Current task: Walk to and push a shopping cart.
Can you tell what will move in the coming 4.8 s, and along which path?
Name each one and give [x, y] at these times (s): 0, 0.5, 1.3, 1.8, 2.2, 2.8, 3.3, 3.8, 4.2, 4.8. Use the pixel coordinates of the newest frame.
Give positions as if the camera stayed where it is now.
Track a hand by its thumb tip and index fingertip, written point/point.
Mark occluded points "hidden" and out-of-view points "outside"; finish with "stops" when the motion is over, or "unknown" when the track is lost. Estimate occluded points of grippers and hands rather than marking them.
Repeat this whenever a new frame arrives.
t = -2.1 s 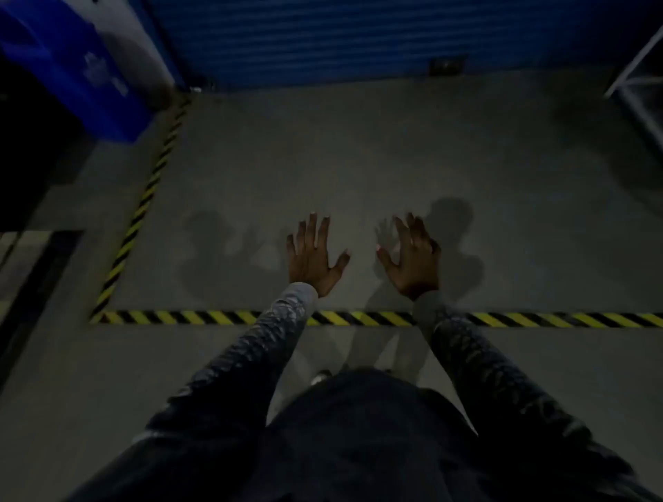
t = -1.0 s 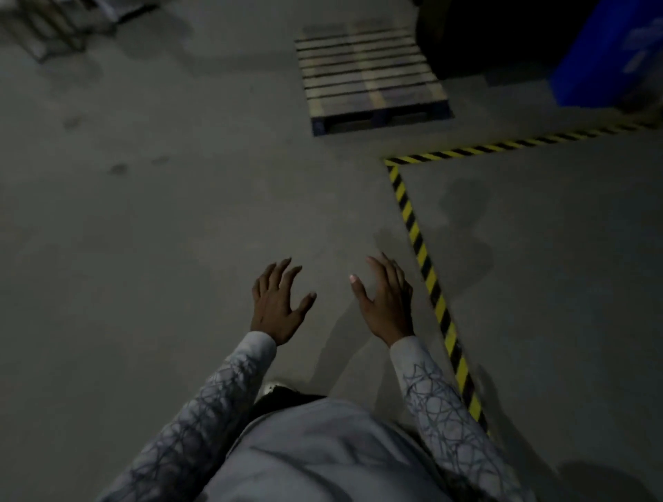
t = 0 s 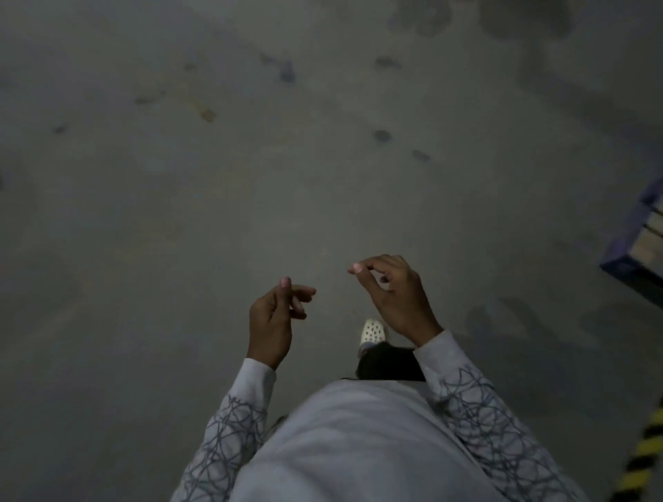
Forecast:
left hand: [284, 279]/[301, 312] [258, 108]/[251, 105] outside outside outside outside outside outside outside outside
right hand: [359, 265]/[352, 271] [315, 72]/[309, 60] [302, 29]/[302, 32] outside outside outside outside outside outside outside

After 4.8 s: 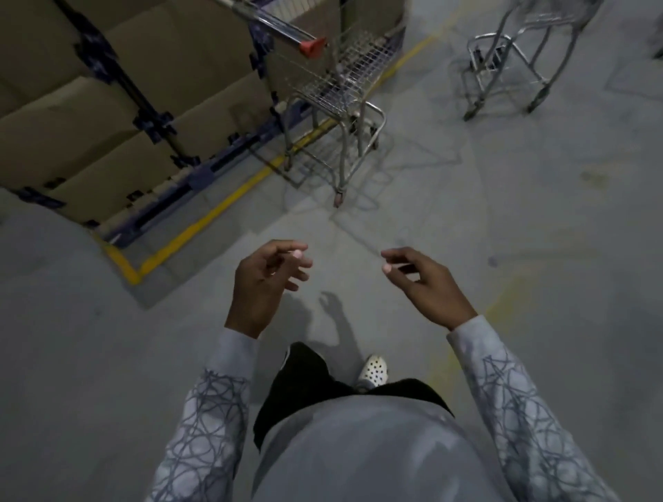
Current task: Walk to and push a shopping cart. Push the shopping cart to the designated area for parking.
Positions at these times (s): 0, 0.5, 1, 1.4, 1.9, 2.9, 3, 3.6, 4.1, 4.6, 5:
wire shopping cart with one red front corner: [337, 81] [337, 81] outside outside outside [309, 18] [310, 23] [293, 96] [218, 192] [92, 309] outside
left hand: [296, 253]/[303, 248] [257, 122]/[261, 121] [265, 26]/outside [258, 16]/[260, 14] [250, 28]/[247, 26] [267, 91]/[254, 90] [272, 101]/[257, 102] [298, 187]/[287, 195] [270, 286]/[268, 301] [188, 358]/[189, 384] [86, 426]/[88, 448]
right hand: [385, 267]/[382, 256] [305, 63]/[304, 56] [281, 31]/[284, 25] [273, 37]/[280, 25] [284, 40]/[291, 46] [326, 87]/[339, 88] [330, 95]/[342, 94] [355, 150]/[359, 145] [307, 214]/[308, 202] [200, 285]/[190, 269] [94, 338]/[82, 322]

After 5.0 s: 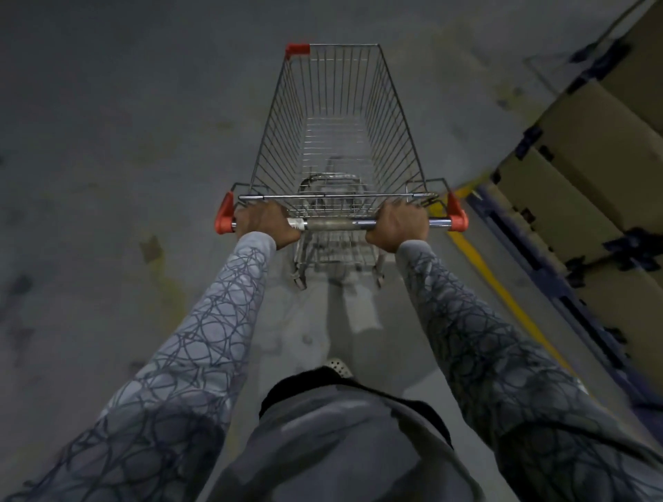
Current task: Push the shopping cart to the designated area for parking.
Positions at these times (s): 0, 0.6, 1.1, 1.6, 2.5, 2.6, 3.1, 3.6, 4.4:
wire shopping cart with one red front corner: [337, 147] [268, 28] outside outside outside outside outside outside outside
left hand: [297, 229]/[281, 228] [244, 132]/[231, 135] [221, 53]/[206, 63] outside outside outside outside outside outside
right hand: [369, 232]/[387, 220] [303, 122]/[321, 117] [273, 45]/[284, 40] outside outside outside outside outside outside

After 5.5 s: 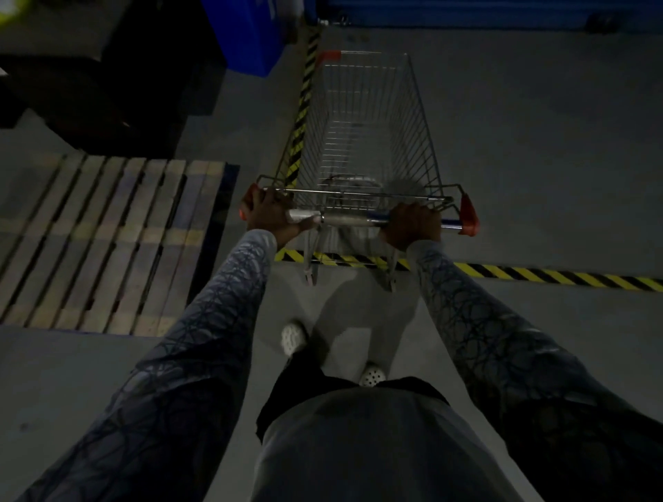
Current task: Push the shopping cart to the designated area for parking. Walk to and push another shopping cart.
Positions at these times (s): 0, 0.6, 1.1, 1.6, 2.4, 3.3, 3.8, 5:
wire shopping cart with one red front corner: [357, 145] [311, 29] outside outside [334, 36] hidden hidden hidden
left hand: [319, 218]/[291, 211] [292, 102]/[267, 96] [300, 48]/[271, 48] [301, 35]/[276, 40] [375, 184]/[378, 160] outside outside unknown
right hand: [381, 228]/[402, 217] [331, 115]/[358, 117] [338, 62]/[360, 63] [338, 41]/[361, 50] [395, 243]/[427, 237] outside outside unknown

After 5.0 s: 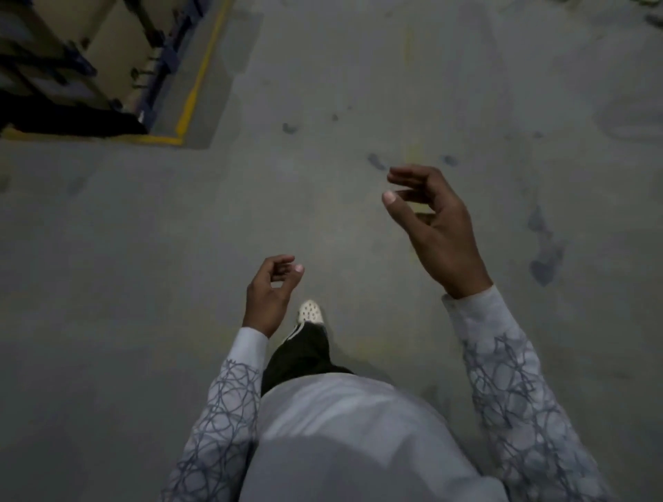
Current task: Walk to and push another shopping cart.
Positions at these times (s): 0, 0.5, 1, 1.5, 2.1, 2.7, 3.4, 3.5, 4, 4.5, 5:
left hand: [299, 269]/[294, 262] [332, 40]/[331, 40] outside outside outside outside outside outside outside outside outside
right hand: [389, 195]/[395, 174] [382, 9]/[386, 1] outside outside outside outside outside outside outside outside outside

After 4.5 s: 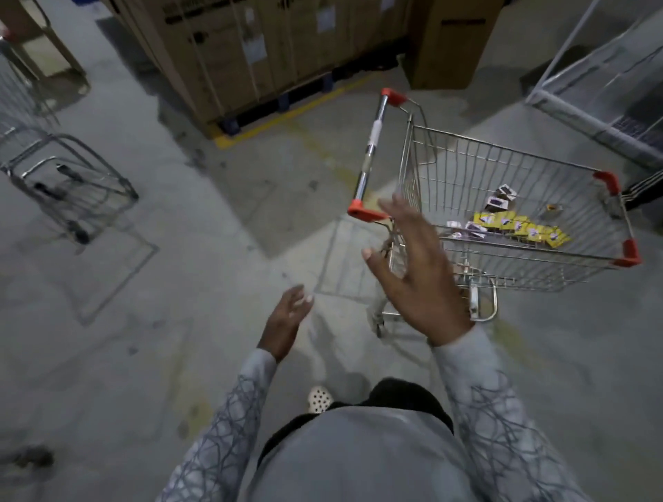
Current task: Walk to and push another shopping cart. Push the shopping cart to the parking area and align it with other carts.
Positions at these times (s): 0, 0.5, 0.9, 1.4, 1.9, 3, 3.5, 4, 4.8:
wire shopping cart with two red front corners: [487, 212] [487, 212] [487, 212] [488, 240] [490, 249] [551, 368] [634, 489] outside outside
left hand: [311, 297]/[306, 286] [330, 78]/[332, 62] [374, 123]/[381, 111] [371, 125]/[383, 124] [385, 123]/[392, 124] [487, 176]/[493, 177] [605, 249]/[607, 253] outside outside
right hand: [370, 249]/[383, 204] [337, 182]/[343, 165] [376, 134]/[385, 131] [381, 135]/[393, 137] [387, 137]/[371, 156] [465, 176]/[439, 211] [585, 276]/[529, 284] outside outside

